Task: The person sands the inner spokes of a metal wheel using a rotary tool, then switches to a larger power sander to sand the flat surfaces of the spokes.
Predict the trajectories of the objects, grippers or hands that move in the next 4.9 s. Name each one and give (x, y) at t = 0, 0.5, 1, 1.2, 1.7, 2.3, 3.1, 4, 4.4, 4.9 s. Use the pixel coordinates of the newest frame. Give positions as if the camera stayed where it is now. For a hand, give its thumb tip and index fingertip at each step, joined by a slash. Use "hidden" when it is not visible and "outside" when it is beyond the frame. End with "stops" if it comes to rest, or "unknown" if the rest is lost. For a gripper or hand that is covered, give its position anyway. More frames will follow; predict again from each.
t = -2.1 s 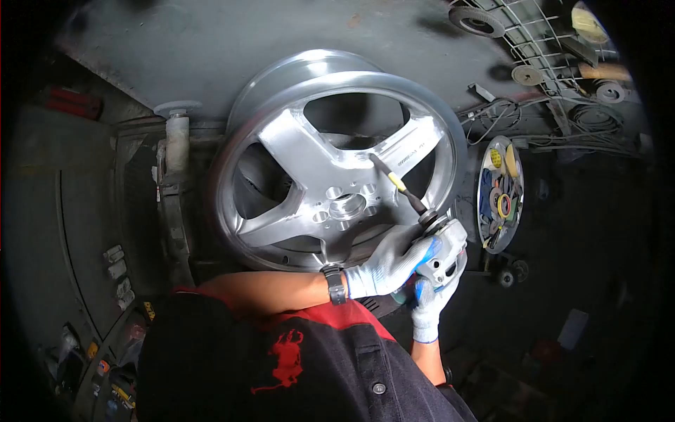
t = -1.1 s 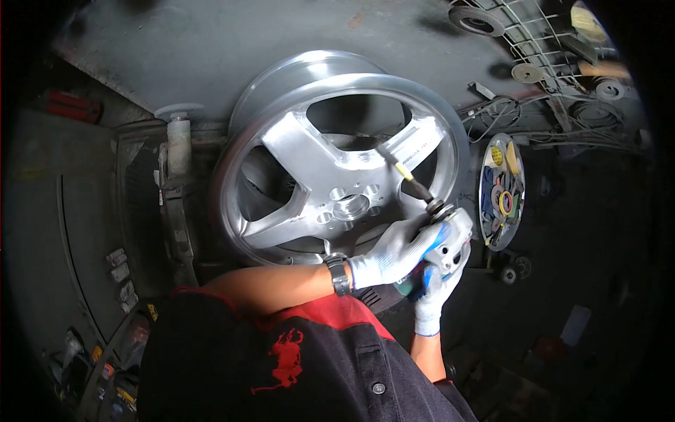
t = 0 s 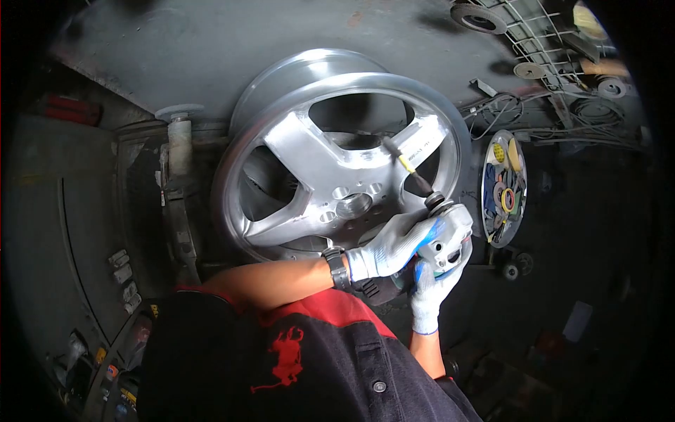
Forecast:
rotary grinder with sanding cone: (445, 232) (445, 231) (446, 230) (456, 225) (445, 235) (444, 234) (405, 244) (421, 255) (387, 262) (396, 259)
left hand: (432, 223)/(441, 220) (433, 222)/(441, 220) (433, 220)/(439, 220) (446, 215)/(455, 215) (434, 226)/(439, 225) (429, 233)/(434, 224) (382, 240)/(393, 229) (417, 263)/(424, 229) (379, 307)/(404, 276) (389, 296)/(410, 263)
right hand: (418, 258)/(465, 228) (412, 258)/(462, 230) (414, 262)/(458, 226) (419, 251)/(472, 227) (422, 267)/(458, 231) (414, 265)/(459, 232) (371, 279)/(424, 237) (380, 295)/(418, 240) (365, 305)/(402, 238) (370, 291)/(411, 237)

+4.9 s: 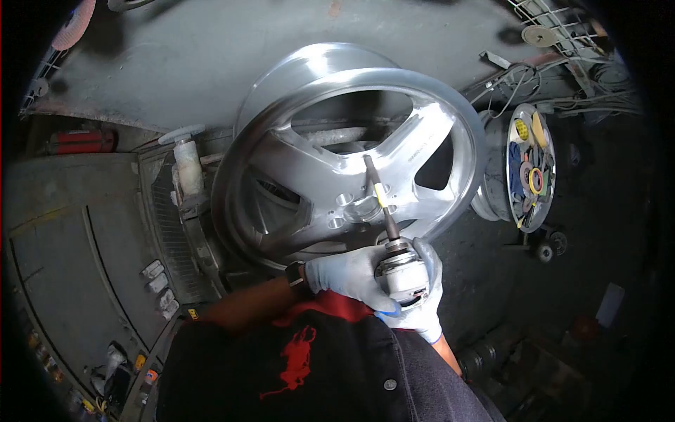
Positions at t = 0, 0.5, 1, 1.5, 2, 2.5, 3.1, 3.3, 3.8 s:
rotary grinder with sanding cone: (402, 269) (413, 268) (403, 272) (393, 276) (398, 276) (414, 272) (417, 271) (400, 275) (404, 274)
left hand: (393, 309)/(418, 272) (404, 306)/(428, 264) (396, 311)/(420, 268) (389, 319)/(413, 274) (393, 317)/(414, 276) (406, 310)/(428, 270) (409, 313)/(431, 270) (393, 317)/(416, 270) (397, 315)/(421, 274)
right hand: (375, 302)/(418, 243) (383, 291)/(425, 244) (378, 298)/(418, 244) (368, 307)/(396, 252) (377, 302)/(408, 252) (386, 296)/(424, 251) (389, 292)/(426, 250) (379, 297)/(413, 248) (378, 299)/(416, 250)

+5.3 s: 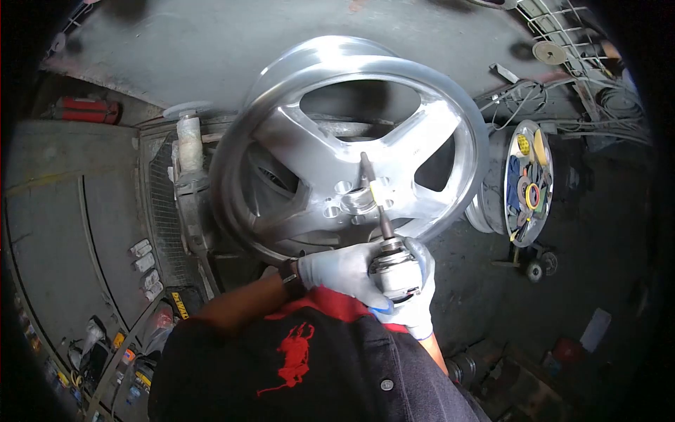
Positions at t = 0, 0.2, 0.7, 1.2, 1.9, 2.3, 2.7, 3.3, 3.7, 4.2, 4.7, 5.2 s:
rotary grinder with sanding cone: (395, 267) (403, 266) (410, 264) (397, 263) (407, 260) (385, 266) (379, 268) (384, 265) (410, 257) (408, 252) (392, 253) (395, 249)
left hand: (386, 306)/(412, 264) (393, 306)/(420, 265) (398, 304)/(424, 260) (388, 307)/(416, 256) (393, 303)/(420, 254) (374, 308)/(404, 262) (371, 310)/(403, 268) (374, 307)/(403, 261) (397, 299)/(422, 256) (400, 292)/(422, 253) (386, 299)/(409, 257) (392, 294)/(416, 253)
right hand: (366, 294)/(408, 243) (373, 289)/(419, 243) (376, 293)/(421, 243) (366, 297)/(409, 239) (371, 286)/(421, 237) (359, 295)/(399, 239) (357, 294)/(397, 241) (361, 295)/(401, 237) (375, 286)/(423, 234) (375, 283)/(422, 228) (363, 288)/(405, 224) (366, 283)/(412, 220)

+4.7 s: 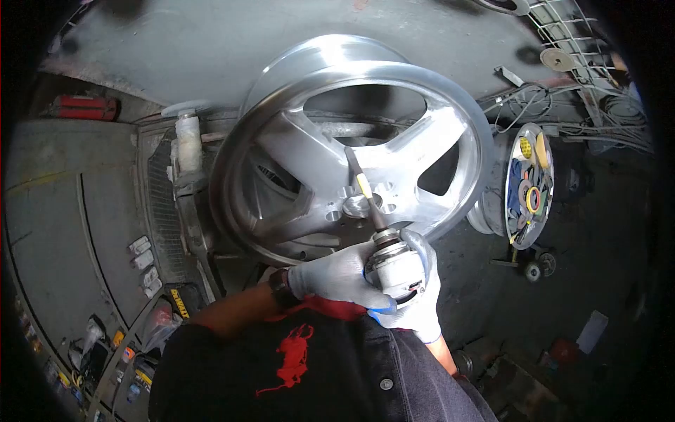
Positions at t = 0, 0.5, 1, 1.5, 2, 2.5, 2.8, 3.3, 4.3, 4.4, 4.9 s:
rotary grinder with sanding cone: (394, 261) (398, 258) (417, 255) (413, 252) (405, 248) (400, 245) (422, 245) (416, 244) (422, 250) (414, 251) (430, 250)
left hand: (388, 306)/(411, 265) (394, 302)/(418, 261) (407, 294)/(426, 257) (406, 293)/(425, 248) (399, 291)/(421, 242) (395, 298)/(420, 246) (412, 289)/(428, 242) (406, 286)/(425, 233) (412, 290)/(431, 248) (405, 292)/(425, 247) (416, 287)/(433, 241)
right hand: (366, 294)/(408, 232) (368, 290)/(416, 229) (383, 284)/(431, 228) (380, 287)/(424, 225) (372, 287)/(419, 220) (368, 290)/(414, 216) (382, 283)/(432, 220) (377, 287)/(426, 218) (390, 284)/(435, 225) (381, 286)/(424, 226) (396, 284)/(440, 226)

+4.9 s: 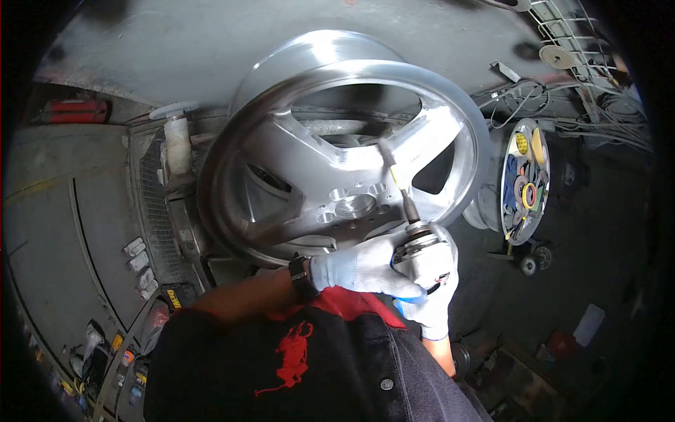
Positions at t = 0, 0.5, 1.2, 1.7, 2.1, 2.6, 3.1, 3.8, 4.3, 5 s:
rotary grinder with sanding cone: (426, 253) (402, 261) (406, 261) (399, 263) (418, 261) (397, 266) (389, 271) (395, 273) (412, 271) (408, 270)
left hand: (412, 291)/(429, 244) (400, 301)/(418, 255) (400, 303)/(421, 256) (396, 305)/(417, 261) (407, 302)/(428, 257) (388, 307)/(411, 263) (384, 313)/(407, 271) (388, 315)/(411, 266) (399, 311)/(425, 265) (397, 311)/(421, 267)
right hand: (391, 288)/(435, 229) (371, 294)/(416, 232) (377, 285)/(420, 234) (369, 295)/(413, 234) (381, 288)/(433, 233) (366, 300)/(410, 238) (362, 303)/(402, 243) (369, 304)/(409, 245) (378, 295)/(425, 246) (373, 299)/(424, 243)

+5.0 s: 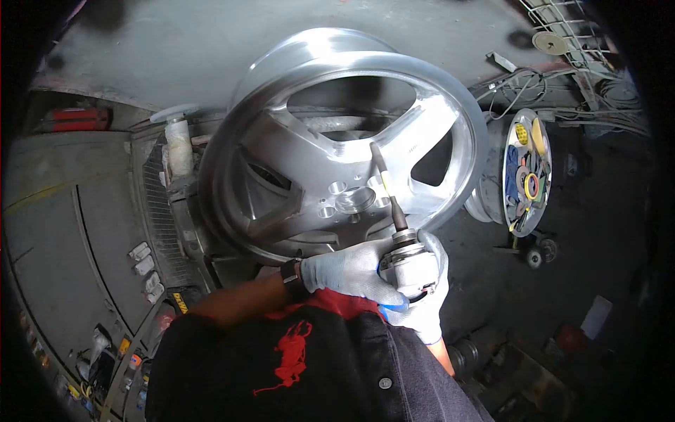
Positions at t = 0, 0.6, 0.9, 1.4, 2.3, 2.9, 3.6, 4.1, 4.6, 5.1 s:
rotary grinder with sanding cone: (409, 262) (402, 260) (403, 258) (423, 252) (408, 242) (421, 238) (406, 243) (397, 246) (386, 253) (397, 255)
left hand: (399, 303)/(422, 258) (395, 302)/(418, 257) (396, 301)/(417, 255) (405, 296)/(423, 252) (392, 284)/(423, 243) (405, 277)/(432, 240) (391, 291)/(424, 243) (383, 287)/(412, 243) (371, 303)/(404, 250) (379, 300)/(411, 255)
right hand: (374, 292)/(425, 235) (375, 294)/(415, 232) (369, 291)/(419, 226) (390, 283)/(434, 221) (375, 280)/(422, 209) (385, 277)/(434, 214) unknown

